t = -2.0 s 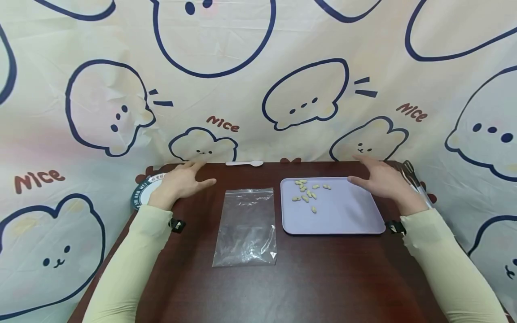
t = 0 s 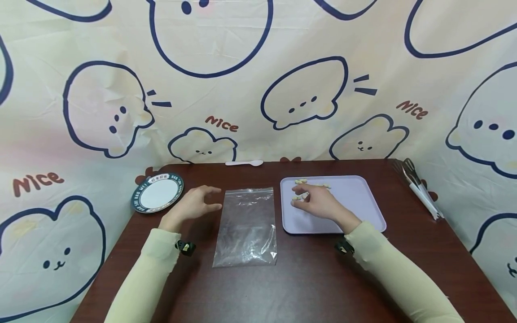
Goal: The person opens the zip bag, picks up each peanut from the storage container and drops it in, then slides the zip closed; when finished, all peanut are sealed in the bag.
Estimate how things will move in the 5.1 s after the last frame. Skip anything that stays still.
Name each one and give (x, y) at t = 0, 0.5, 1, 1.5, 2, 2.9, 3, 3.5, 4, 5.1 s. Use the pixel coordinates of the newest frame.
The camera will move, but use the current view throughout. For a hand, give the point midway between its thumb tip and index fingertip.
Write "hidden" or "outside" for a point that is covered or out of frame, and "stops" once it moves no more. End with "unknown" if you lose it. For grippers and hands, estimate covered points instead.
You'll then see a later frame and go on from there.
left hand: (215, 198) (219, 203) (223, 208) (226, 212) (227, 218) (228, 218) (228, 218) (224, 210) (223, 203) (236, 204)
right hand: (287, 197) (276, 204) (268, 212) (265, 216) (263, 219) (262, 219) (262, 219) (266, 213) (273, 200) (273, 199)

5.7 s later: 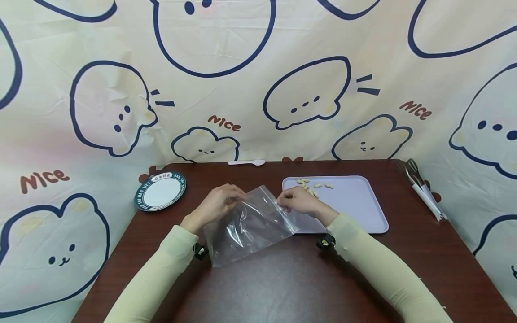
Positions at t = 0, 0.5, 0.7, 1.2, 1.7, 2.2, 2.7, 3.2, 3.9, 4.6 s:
clear plastic zip bag: (248, 225) (250, 222) (248, 223) (250, 215) (250, 212) (248, 211) (247, 210) (246, 207) stops
left hand: (238, 201) (238, 200) (237, 196) (242, 196) (257, 203) (266, 207) (268, 208) (266, 207) stops

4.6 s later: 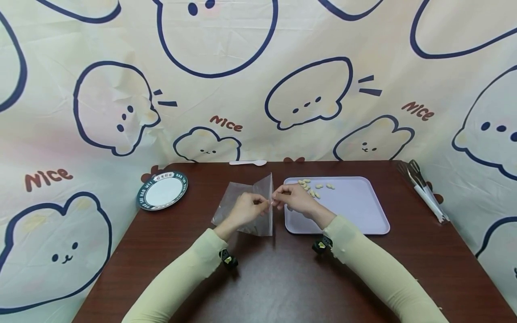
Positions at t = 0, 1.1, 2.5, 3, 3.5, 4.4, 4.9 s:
left hand: (265, 205) (265, 206) (262, 207) (262, 208) (263, 208) (262, 207) (254, 202)

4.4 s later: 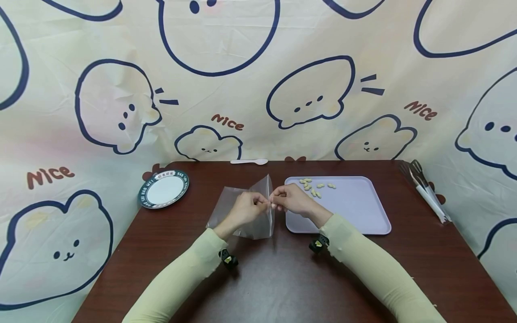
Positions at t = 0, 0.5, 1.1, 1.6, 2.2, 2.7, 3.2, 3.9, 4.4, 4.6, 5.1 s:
left hand: (263, 206) (255, 201) (241, 194) (235, 194) (237, 199) (245, 196) (253, 197) (263, 204) (270, 204) (270, 203) (268, 201)
right hand: (266, 201) (270, 200) (276, 200) (281, 200) (281, 201) (278, 200) (276, 201) (275, 201) (276, 200) (276, 199) (290, 192)

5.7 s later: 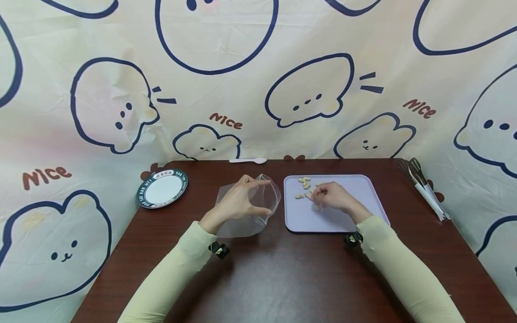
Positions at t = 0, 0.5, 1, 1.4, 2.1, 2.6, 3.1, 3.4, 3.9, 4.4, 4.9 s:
clear plastic zip bag: (246, 209) (247, 209) (247, 209) (247, 210) (248, 210) (248, 210) (246, 207) (247, 203) (250, 203) stops
pale peanut: (317, 207) (317, 207) (311, 202) (298, 196) (283, 193) (268, 207) (258, 211) (251, 213) (254, 214) (262, 216) (260, 214)
left hand: (266, 197) (266, 198) (266, 197) (266, 198) (267, 198) (267, 199) (263, 193) (263, 187) (262, 182) stops
right hand: (308, 199) (311, 205) (306, 201) (294, 196) (277, 193) (271, 195) (278, 190) stops

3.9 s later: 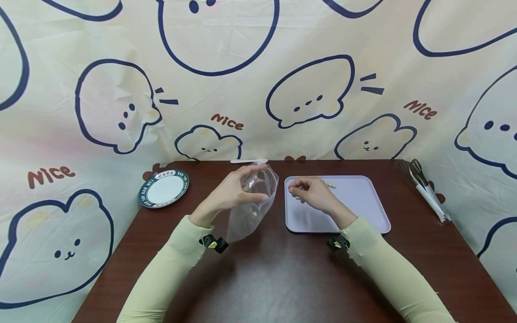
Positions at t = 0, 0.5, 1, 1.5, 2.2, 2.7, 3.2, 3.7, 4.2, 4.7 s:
pale peanut: (254, 214) (262, 216) (261, 214) (266, 202) (257, 213) (258, 216) (257, 217) (254, 217) stops
left hand: (262, 182) (262, 180) (263, 182) (257, 167) (261, 179) (264, 184) (264, 187) stops
right hand: (284, 190) (284, 191) (282, 190) (275, 203) (282, 197) (297, 194) (296, 195) (297, 198) (293, 197) (287, 190)

